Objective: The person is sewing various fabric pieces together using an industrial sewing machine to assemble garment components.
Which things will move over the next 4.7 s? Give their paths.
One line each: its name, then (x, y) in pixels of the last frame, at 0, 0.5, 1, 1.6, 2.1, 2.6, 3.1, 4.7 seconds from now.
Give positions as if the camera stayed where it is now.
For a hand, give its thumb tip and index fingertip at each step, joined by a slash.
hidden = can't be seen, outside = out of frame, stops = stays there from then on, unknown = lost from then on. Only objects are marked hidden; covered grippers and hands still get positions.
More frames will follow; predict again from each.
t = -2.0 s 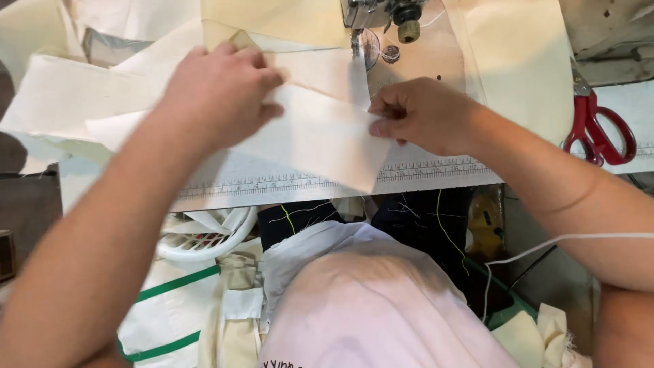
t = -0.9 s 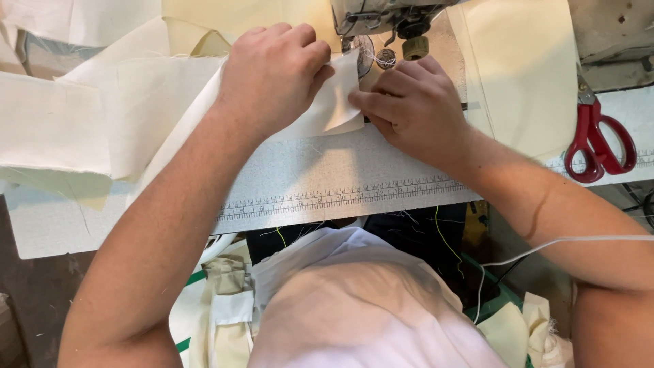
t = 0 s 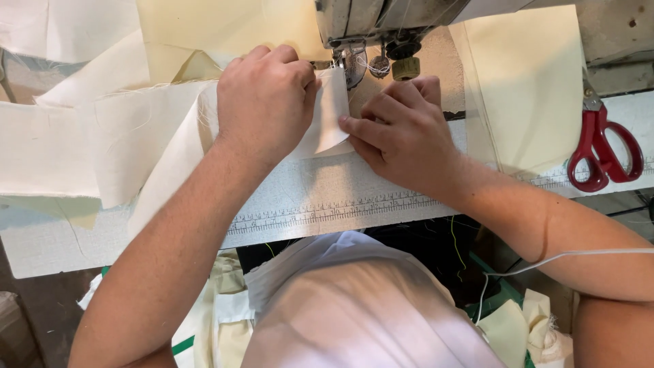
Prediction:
white fabric strip: (186, 155) (185, 162) (186, 163) (194, 178) (155, 239) stops
cream fabric strip: (526, 87) (526, 87) (526, 87) (525, 86) (537, 99) (246, 268) (132, 163) (162, 132)
left hand: (314, 80)/(301, 91) (315, 84)/(324, 75) (330, 96)/(329, 67) (344, 105)/(323, 43) (408, 236)/(414, 200) (214, 229)/(191, 179) (293, 85)/(292, 91) (330, 92)/(323, 66)
right hand: (346, 124)/(344, 128) (352, 128)/(350, 127) (354, 126)/(347, 112) (530, 89)/(578, 92) (598, 99)/(596, 84) (339, 196)/(338, 185) (374, 138)/(338, 129) (349, 113)/(354, 119)

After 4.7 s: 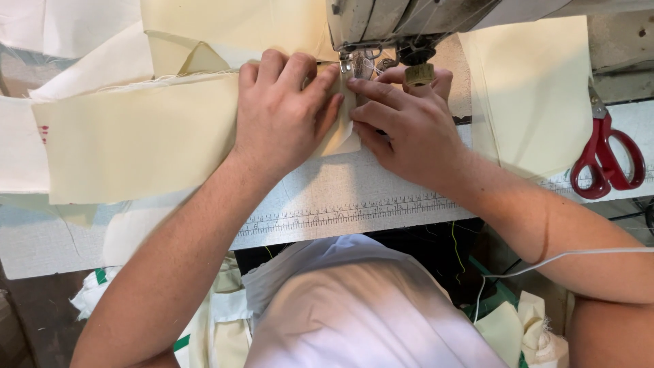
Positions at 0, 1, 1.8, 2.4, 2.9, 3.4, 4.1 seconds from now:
white fabric strip: (138, 225) (138, 225) (138, 225) (132, 186) (125, 178) (154, 167) (154, 167)
long pieced white and cream fabric band: (20, 148) (20, 148) (20, 148) (28, 124) (33, 116) hidden hidden
cream fabric strip: (169, 133) (176, 133) (178, 129) (138, 80) (135, 77) (110, 173) hidden
left hand: (338, 93)/(331, 67) (352, 93)/(331, 54) (344, 119)/(330, 82) (339, 75)/(319, 41) (336, 69)/(308, 36) (272, 263)/(240, 183) (258, 274)/(261, 268)

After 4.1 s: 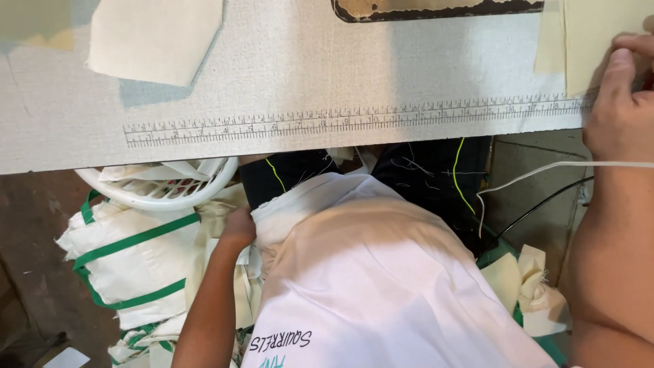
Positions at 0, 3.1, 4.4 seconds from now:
long pieced white and cream fabric band: hidden (262, 8) (332, 77)
left hand: (257, 218)/(260, 213) outside outside/(289, 20)

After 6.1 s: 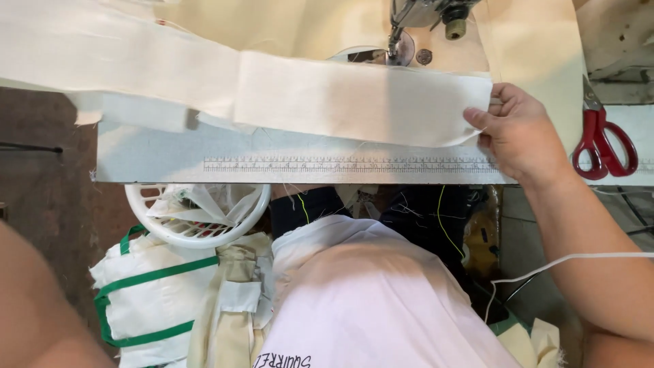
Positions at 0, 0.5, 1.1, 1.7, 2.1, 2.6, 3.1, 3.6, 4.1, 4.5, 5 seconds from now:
long pieced white and cream fabric band: (255, 90) (247, 96) (282, 104) (268, 98) (234, 102) (233, 92) (240, 94) (143, 71) stops
white fabric strip: hidden hidden hidden hidden hidden hidden outside outside outside (506, 157) (300, 113)
right hand: (466, 111)/(469, 94) (434, 113)/(428, 106) (441, 110)/(456, 120) (439, 110)/(455, 119) (393, 111)/(402, 87) (389, 94)/(397, 67) outside unknown

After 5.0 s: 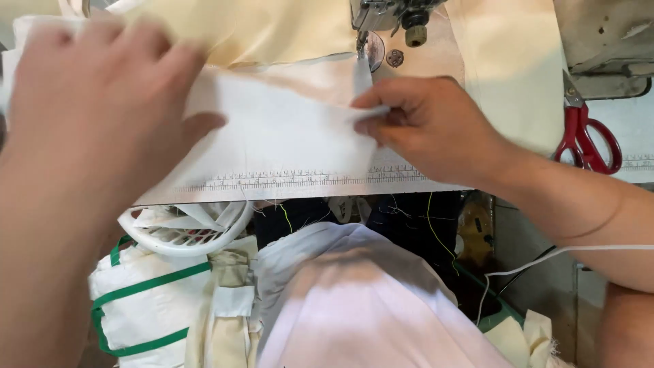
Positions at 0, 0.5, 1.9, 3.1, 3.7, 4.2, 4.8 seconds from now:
white fabric strip: (261, 133) (212, 78) (224, 69) (229, 82) (236, 82) stops
cream fabric strip: (511, 66) (511, 66) (511, 66) (514, 78) (514, 82) (556, 80) (367, 178)
left hand: (243, 135)/(208, 75) (341, 51)/(320, 65) (340, 54)/(327, 58) (376, 97)/(355, 62) (479, 147)/(503, 108) (480, 124)/(498, 105) (358, 181)/(322, 181)
right hand: (365, 131)/(354, 114) (379, 81)/(375, 59) (360, 93)/(367, 89) (553, 67)/(572, 72) (571, 102)/(564, 100) outside (442, 141)/(442, 128)

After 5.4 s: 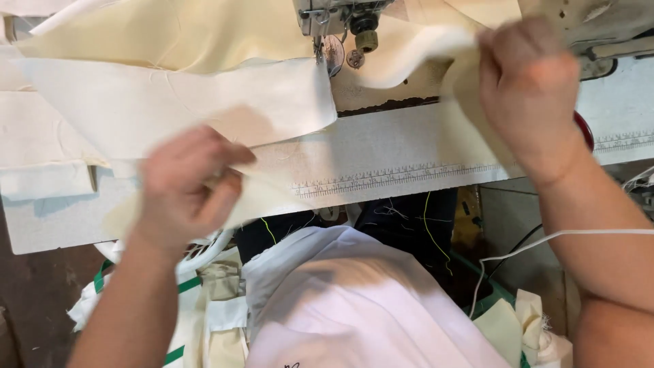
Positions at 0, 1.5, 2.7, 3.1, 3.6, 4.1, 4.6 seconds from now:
cream fabric strip: (245, 189) (166, 111) (174, 107) (175, 106) (171, 109) (156, 112) (166, 106)
cream fabric piece: (450, 72) (441, 91) stops
left hand: (220, 168)/(249, 166) (310, 78)/(310, 64) (308, 85)/(314, 80) (308, 79)/(323, 69) (311, 102)/(307, 100) (289, 68)/(285, 76) (304, 76)/(299, 103)
right hand: (487, 34)/(493, 46) (333, 105)/(324, 104) (419, 91)/(426, 61) (580, 71)/(601, 44) (381, 107)/(384, 100) (329, 97)/(342, 91) (338, 98)/(342, 94)

